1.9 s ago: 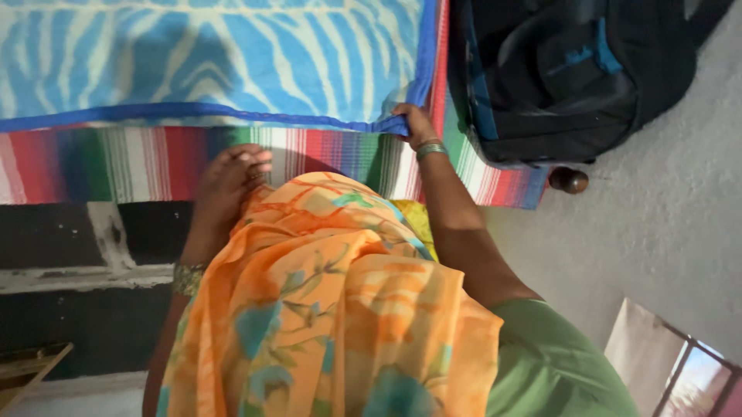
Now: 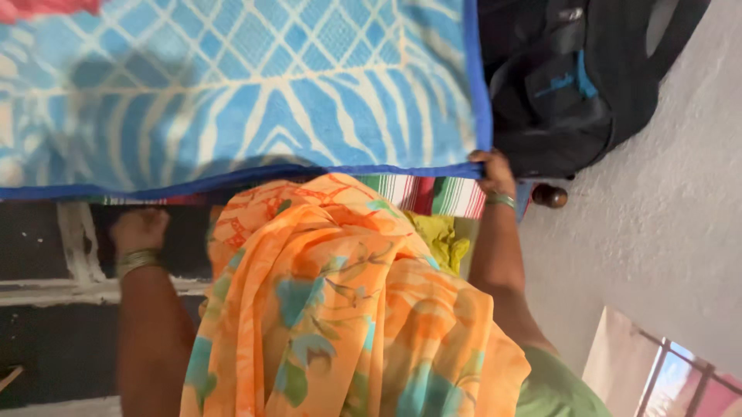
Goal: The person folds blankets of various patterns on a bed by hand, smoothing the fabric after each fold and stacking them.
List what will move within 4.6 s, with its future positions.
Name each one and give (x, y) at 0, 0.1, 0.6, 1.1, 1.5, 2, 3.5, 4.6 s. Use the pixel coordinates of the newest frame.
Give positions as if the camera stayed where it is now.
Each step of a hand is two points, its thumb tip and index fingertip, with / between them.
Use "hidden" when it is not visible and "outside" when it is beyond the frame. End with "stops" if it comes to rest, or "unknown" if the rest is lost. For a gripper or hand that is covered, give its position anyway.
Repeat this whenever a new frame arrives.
blue fleece blanket with red roses: (215, 87) (216, 94) (179, 95) (37, 49) (14, 37) (79, 21) (114, 26) (125, 51)
left hand: (161, 212)/(151, 205) (180, 223)/(171, 219) (204, 142)/(198, 132) (231, 114)/(219, 119) (240, 124)/(220, 118) (305, 125)/(292, 107) (230, 112)/(220, 113) (223, 106)/(210, 99)
right hand: (474, 155)/(475, 148) (458, 162)/(458, 156) (437, 119)/(447, 84) (240, 166)/(230, 133) (256, 88)/(256, 69) outside (332, 31)/(343, 32) (345, 64)/(359, 63)

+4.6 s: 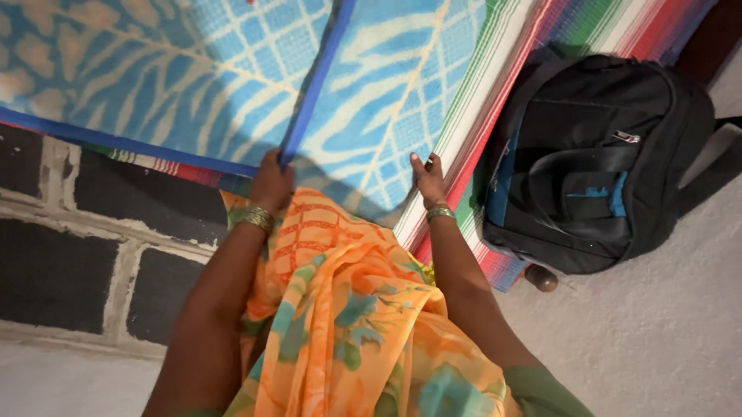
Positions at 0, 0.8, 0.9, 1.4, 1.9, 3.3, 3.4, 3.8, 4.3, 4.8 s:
blue fleece blanket with red roses: (220, 81) (216, 80) (218, 77) (185, 41) (187, 27) (180, 57) (178, 52) outside outside outside
left hand: (292, 162)/(281, 148) (288, 171)/(280, 149) (287, 167)/(290, 140) (292, 173)/(297, 154) (238, 103)/(252, 116) (241, 152)/(233, 148) (241, 133)/(233, 132) (266, 37)/(250, 32) (283, 6)/outside outside
right hand: (412, 155)/(421, 153) (393, 179)/(405, 162) (393, 177)/(406, 164) (360, 155)/(387, 125) (245, 157)/(280, 108) (336, 187)/(362, 164) (335, 184)/(360, 160) (329, 138)/(349, 100) (344, 52)/(374, 22) (346, 56)/(374, 29)

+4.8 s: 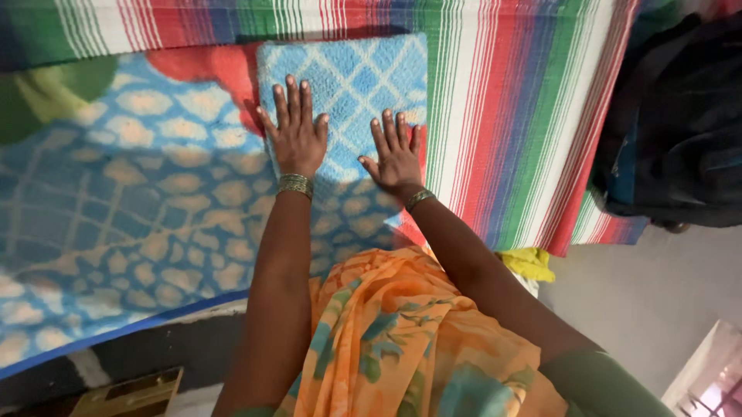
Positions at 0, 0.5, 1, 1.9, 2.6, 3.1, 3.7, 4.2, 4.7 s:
blue fleece blanket with red roses: (215, 180) (257, 167) (274, 165) (276, 181) (283, 160) (301, 149) (331, 140) (362, 151) (363, 148)
left hand: (326, 111)/(303, 80) (326, 107)/(302, 80) (350, 138)/(332, 110) (346, 278)/(336, 253) (322, 286)/(305, 268) (313, 248)/(299, 237) (426, 195)/(414, 179) (427, 201)/(413, 189) (427, 200)/(412, 189)
right hand: (361, 156)/(376, 118) (367, 155)/(380, 119) (370, 121)/(385, 88) (430, 208)/(447, 188) (461, 197)/(473, 200) (497, 203)/(493, 199) (508, 143)/(502, 150) (511, 120)/(513, 138) (513, 119)/(517, 110)

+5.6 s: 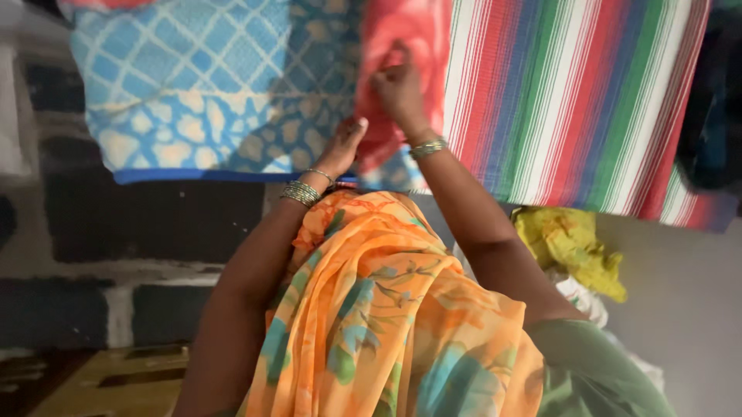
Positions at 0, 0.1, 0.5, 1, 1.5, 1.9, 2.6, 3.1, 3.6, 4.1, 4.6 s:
blue fleece blanket with red roses: (272, 83) (256, 84) (238, 68) (239, 65) (270, 37) (269, 17) (282, 41) stops
left hand: (363, 128)/(359, 127) (354, 126)/(351, 117) (325, 140)/(313, 140) (309, 139)/(287, 124) (385, 111)/(345, 63) (389, 101)/(344, 60) (383, 92)/(339, 53) (380, 91)/(335, 47) (379, 94)/(332, 50) (369, 98)/(332, 46) (376, 97)/(330, 46)
right hand: (376, 80)/(396, 47) (344, 98)/(356, 70) (362, 141)/(365, 122) (377, 137)/(377, 129) (358, 47)/(369, 14) (355, 44)/(369, 3) outside outside (393, 28)/(392, 19) (372, 59)/(368, 46) (375, 12)/(373, 2)

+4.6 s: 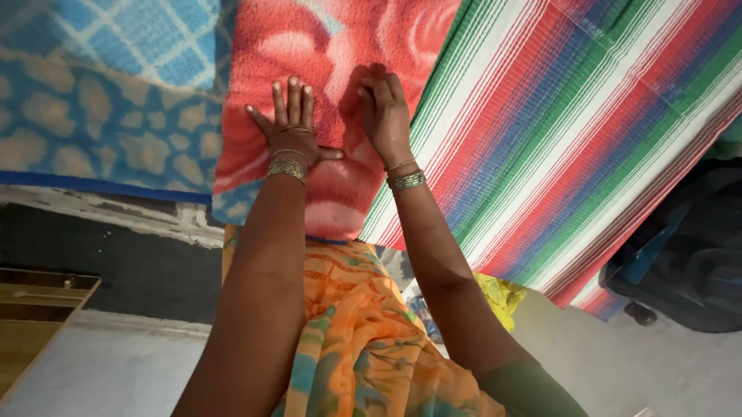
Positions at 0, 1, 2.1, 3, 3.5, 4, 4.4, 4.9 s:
blue fleece blanket with red roses: (220, 95) (220, 95) (220, 95) (220, 95) (220, 95) (220, 95) (220, 95) (335, 117)
right hand: (364, 93)/(364, 84) (370, 183)/(374, 180) (342, 195)/(342, 188) (346, 217)/(350, 212) (387, 250)/(390, 247) (417, 266)/(418, 263) (434, 257)/(441, 249) (456, 165)/(457, 169)

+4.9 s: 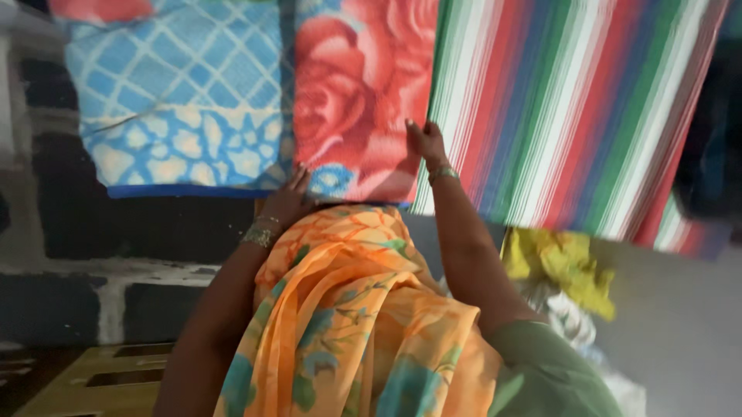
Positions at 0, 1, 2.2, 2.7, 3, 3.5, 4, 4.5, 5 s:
blue fleece blanket with red roses: (255, 93) (282, 103) (219, 47) outside (308, 67) (258, 106) (256, 79) (198, 76) (143, 87)
left hand: (319, 202)/(309, 168) (116, 194)/(158, 192) outside outside outside (185, 220)/(177, 210) (182, 182)/(178, 181) (238, 98)/(236, 81) (260, 92)/(250, 73)
right hand: (409, 119)/(417, 124) (420, 104)/(415, 96) (517, 122)/(545, 102) (471, 86)/(500, 78) (587, 116)/(623, 116) (459, 181)/(491, 182) (367, 161)/(390, 142) (387, 148)/(401, 145) (346, 159)/(378, 147)

